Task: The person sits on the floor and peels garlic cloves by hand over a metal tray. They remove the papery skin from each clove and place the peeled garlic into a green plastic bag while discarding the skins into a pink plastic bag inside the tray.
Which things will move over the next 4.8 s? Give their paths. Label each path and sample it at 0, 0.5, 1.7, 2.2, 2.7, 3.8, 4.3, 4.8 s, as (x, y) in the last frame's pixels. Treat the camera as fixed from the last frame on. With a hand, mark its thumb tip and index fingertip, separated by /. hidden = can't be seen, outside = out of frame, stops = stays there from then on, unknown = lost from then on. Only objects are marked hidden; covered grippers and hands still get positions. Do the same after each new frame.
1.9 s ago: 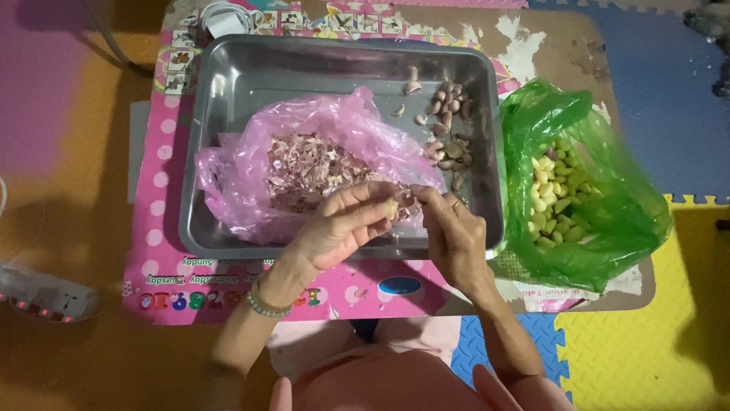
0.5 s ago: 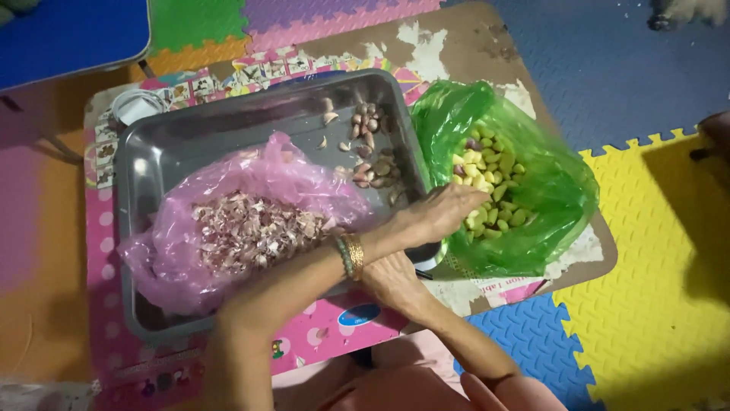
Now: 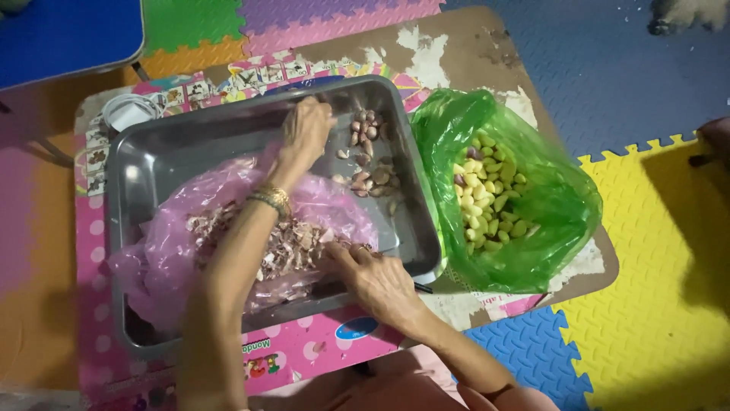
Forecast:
garlic clove: (331, 121) (284, 159) (248, 265) (238, 266) (238, 269) (243, 278) (255, 283) (258, 283)
small dark-handled knife: (420, 287) (417, 288) (283, 261) (280, 263) (282, 262) (273, 283) (287, 271) (293, 258)
left hand: (331, 123)/(328, 123) (299, 168)/(298, 155) (261, 265)/(255, 258) (257, 266)/(257, 265) (255, 265)/(257, 264) (250, 264)/(259, 249) (260, 267)/(269, 251) (262, 272)/(273, 254)
right hand: (344, 267)/(330, 244) (344, 266)/(336, 249) (289, 270)/(272, 250) (283, 272)/(269, 253) (286, 269)/(274, 249) (280, 289)/(262, 282) (295, 275)/(284, 268) (298, 262)/(287, 246)

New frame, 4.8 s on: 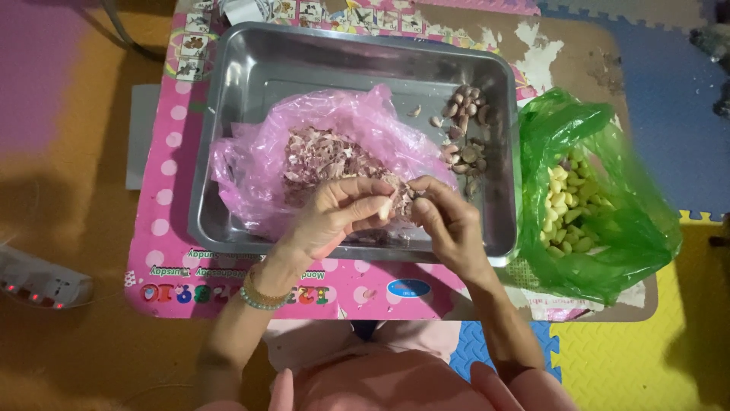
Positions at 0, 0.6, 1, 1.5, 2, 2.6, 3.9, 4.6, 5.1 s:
garlic clove: (386, 207) (372, 179) (373, 180) (377, 187) (381, 186) (383, 188) (387, 181) (387, 188) (388, 192)
small dark-handled knife: (413, 195) (405, 196) (398, 202) (404, 202) (410, 201) hidden (409, 196) stops
left hand: (381, 199)/(391, 186) (366, 175)/(369, 158) (369, 178)/(372, 162) (367, 180)/(373, 168) (376, 186)/(383, 170) (377, 187)/(374, 171) (390, 194)/(382, 176) (392, 194)/(386, 179) (391, 201)/(384, 187)
right hand: (419, 200)/(409, 183) (406, 208)/(394, 182) (403, 213)/(388, 188) (413, 209)/(398, 191) (415, 213)/(401, 186) (409, 210)/(393, 189) (411, 208)/(402, 179) (413, 210)/(398, 188) (410, 207)/(401, 188)

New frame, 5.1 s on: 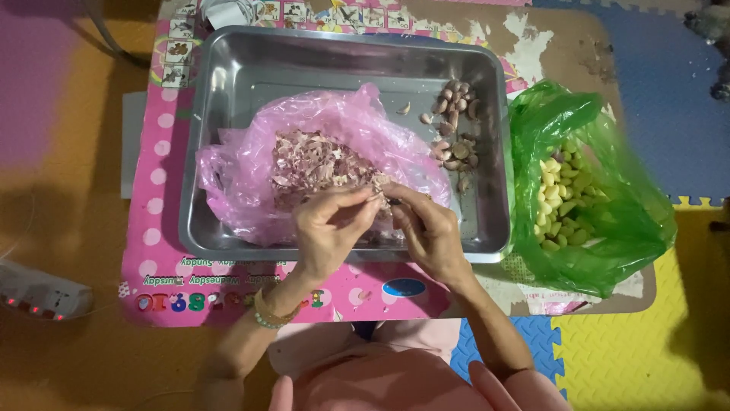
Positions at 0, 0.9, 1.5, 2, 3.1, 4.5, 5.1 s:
garlic clove: (375, 195) (379, 199) (375, 206) (374, 205) (364, 192) (360, 182) (360, 181)
left hand: (379, 204)/(371, 190) (377, 207)/(372, 187) (371, 203)/(368, 186) (365, 201)/(373, 180) (359, 192)/(367, 176) (350, 189)/(361, 161) (352, 185)/(361, 162)
right hand: (399, 209)/(388, 191) (397, 212)/(388, 198) (396, 218)/(385, 213) (412, 202)/(400, 191) (396, 218)/(377, 199) (394, 213)/(388, 192) (390, 215)/(370, 193)

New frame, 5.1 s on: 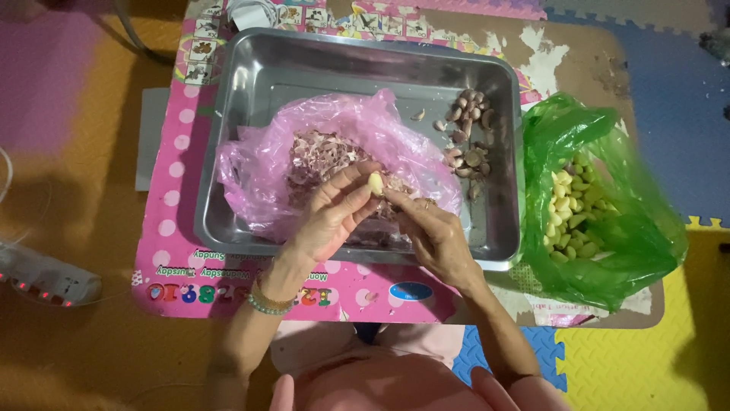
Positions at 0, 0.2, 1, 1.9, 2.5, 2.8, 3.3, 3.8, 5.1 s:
small dark-handled knife: (397, 209) hidden hidden (418, 199) hidden hidden hidden hidden (412, 206)
left hand: (368, 186)/(377, 164) (369, 186)/(376, 163) (373, 184)/(374, 161) (370, 186)/(373, 171) (372, 188)/(369, 172) (376, 190)/(371, 174) (379, 192)/(376, 176) stops
right hand: (403, 217)/(385, 194) (405, 216)/(386, 193) (406, 210)/(386, 190) (422, 207)/(415, 187) (405, 213)/(388, 191) (407, 213)/(388, 190) (411, 210)/(389, 192) (422, 204)/(403, 188) (419, 213)/(403, 193)

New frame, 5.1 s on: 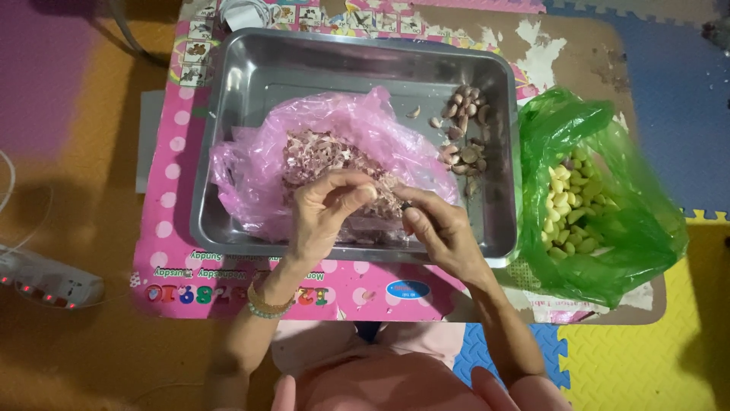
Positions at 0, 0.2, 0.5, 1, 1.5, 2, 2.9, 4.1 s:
garlic clove: (368, 192) (364, 187) (368, 193) (373, 194) (374, 197) (371, 198) (369, 195) (375, 210)
left hand: (371, 191)/(370, 180) (373, 196)/(367, 179) (378, 202)/(366, 175) (377, 205)/(369, 187) (381, 206)/(376, 188) (379, 208)/(377, 189) (373, 196)/(371, 184) (367, 204)/(373, 194)

